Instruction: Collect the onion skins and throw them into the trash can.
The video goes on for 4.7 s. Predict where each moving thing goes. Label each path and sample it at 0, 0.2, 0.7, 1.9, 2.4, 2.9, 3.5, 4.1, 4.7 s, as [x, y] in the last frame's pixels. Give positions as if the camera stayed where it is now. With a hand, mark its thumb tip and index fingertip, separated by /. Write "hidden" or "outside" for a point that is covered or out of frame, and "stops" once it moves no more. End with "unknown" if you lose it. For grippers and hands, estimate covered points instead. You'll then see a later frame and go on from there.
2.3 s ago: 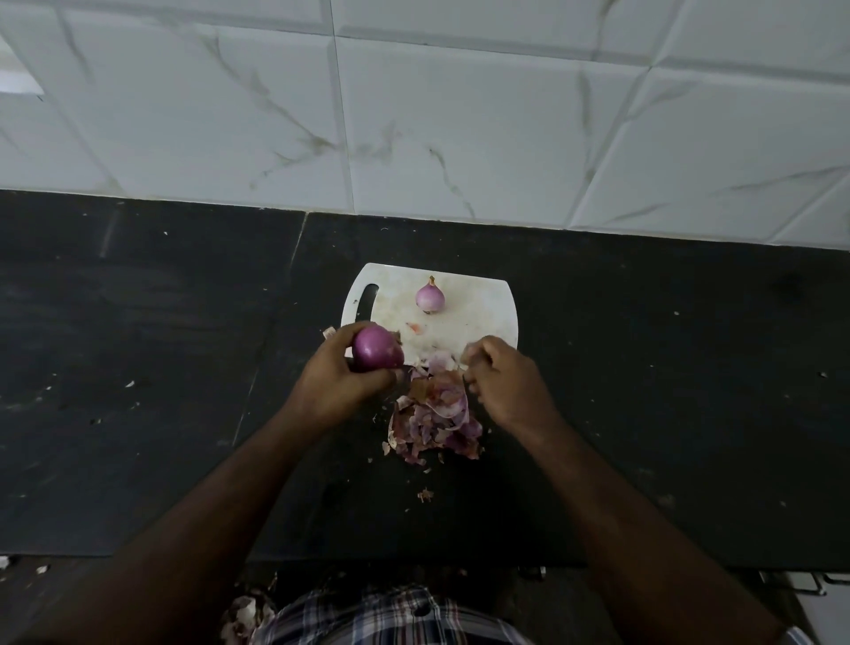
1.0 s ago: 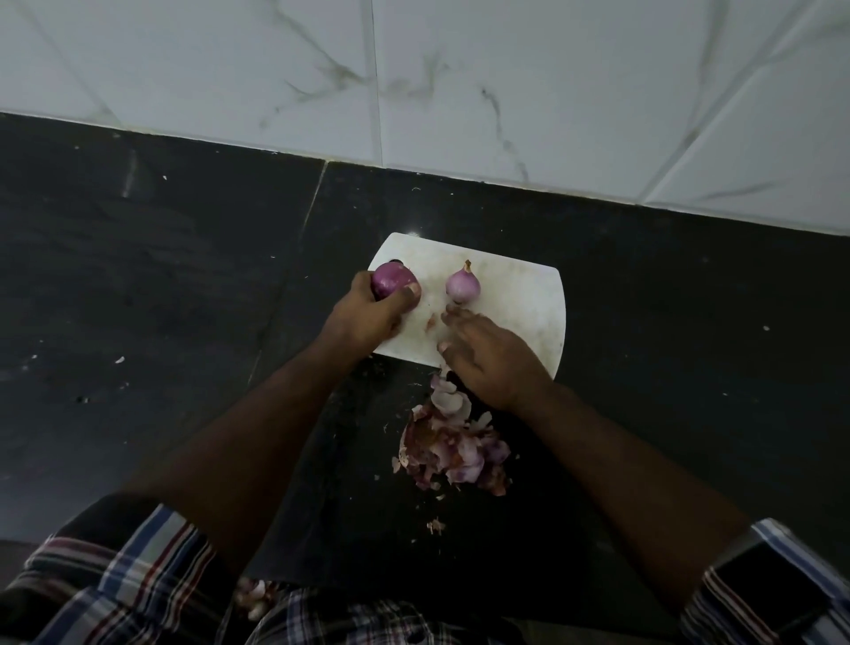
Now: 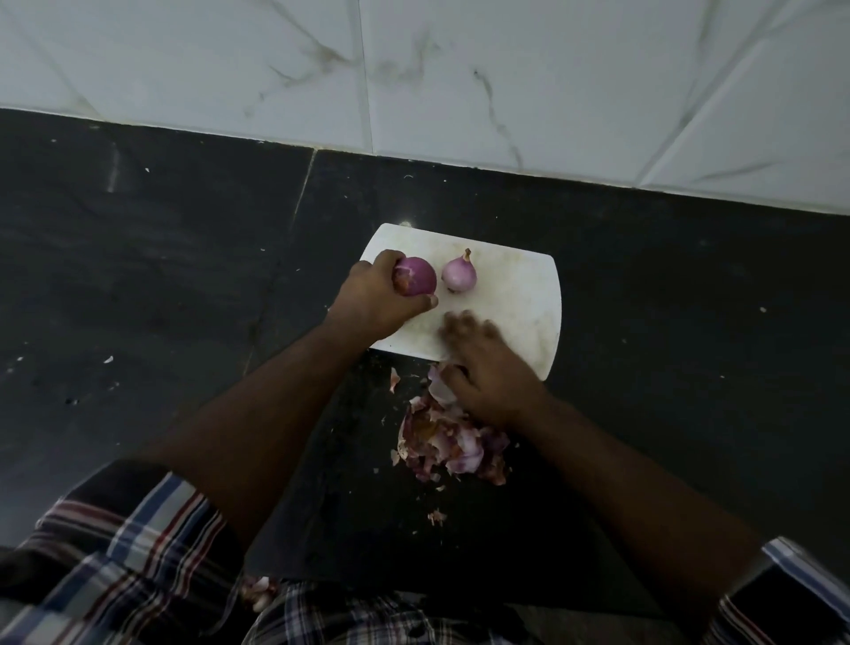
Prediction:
bunch of onion skins: [450, 434] [450, 434] [450, 434] [429, 437] [424, 439] [428, 425] [436, 417] [383, 399] [346, 397]
left hand: [436, 301]/[401, 259] [438, 305]/[405, 254] [398, 402]/[386, 342] [379, 403]/[392, 392] [404, 445]/[416, 382] [412, 414]/[417, 416] [412, 372]/[418, 368] [405, 353]/[441, 360] [348, 360]/[359, 363]
right hand: [445, 365]/[440, 330] [466, 334]/[464, 310] [477, 398]/[491, 406] [428, 446]/[435, 385] [433, 451]/[454, 404] [436, 421]/[430, 407] [421, 395]/[443, 387] [377, 398]/[394, 346] [421, 527]/[450, 408]

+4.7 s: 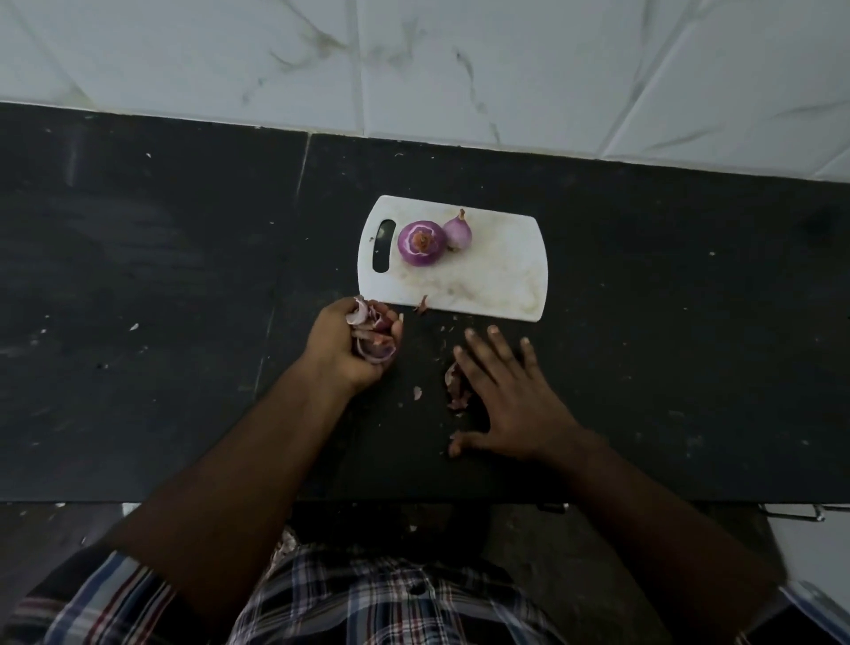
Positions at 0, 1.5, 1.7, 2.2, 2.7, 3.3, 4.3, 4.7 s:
bunch of onion skins: [373, 332] [350, 339] [341, 338] [325, 340] [311, 343] [307, 349] [323, 410] [334, 406]
left hand: [369, 305]/[381, 304] [343, 306]/[357, 309] [336, 307]/[350, 309] [322, 307]/[335, 311] [310, 308]/[322, 314] [308, 315]/[321, 321] [311, 368]/[332, 376] [321, 365]/[341, 372]
right hand: [448, 442]/[461, 344] [387, 373]/[400, 332] [476, 359]/[504, 333] [400, 345]/[418, 313] [367, 359]/[369, 342] [357, 377]/[368, 340] [398, 396]/[398, 391] [447, 368]/[437, 365]

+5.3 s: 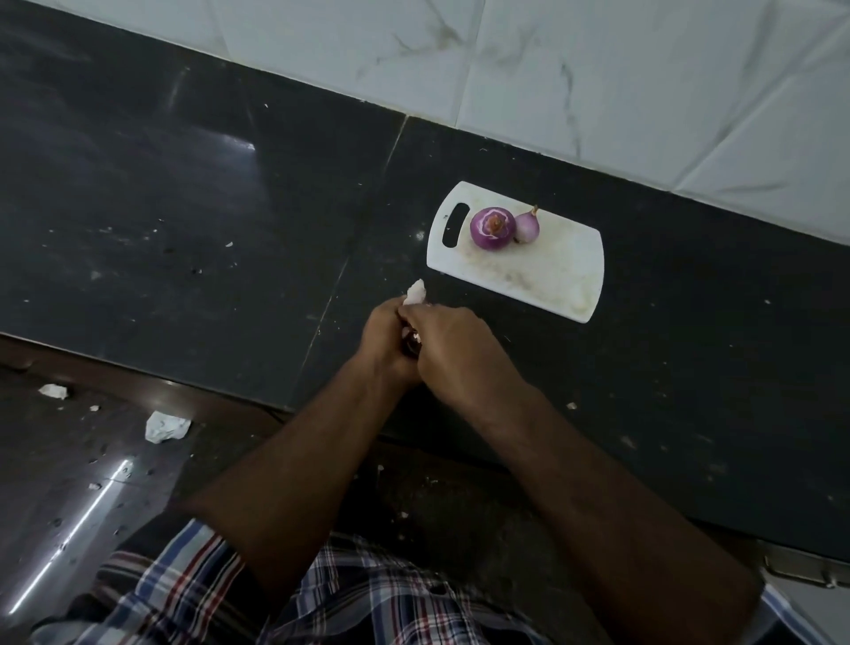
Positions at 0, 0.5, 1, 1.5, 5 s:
bunch of onion skins: [412, 332] [416, 326] [394, 333] [411, 373] hidden
left hand: [427, 295]/[424, 318] [416, 300]/[419, 301] [397, 300]/[400, 307] [415, 337]/[412, 345] [460, 340]/[441, 268]
right hand: [416, 324]/[404, 312] [505, 313]/[500, 290] [425, 362]/[424, 331] [455, 399]/[454, 396] [468, 363]/[502, 318]

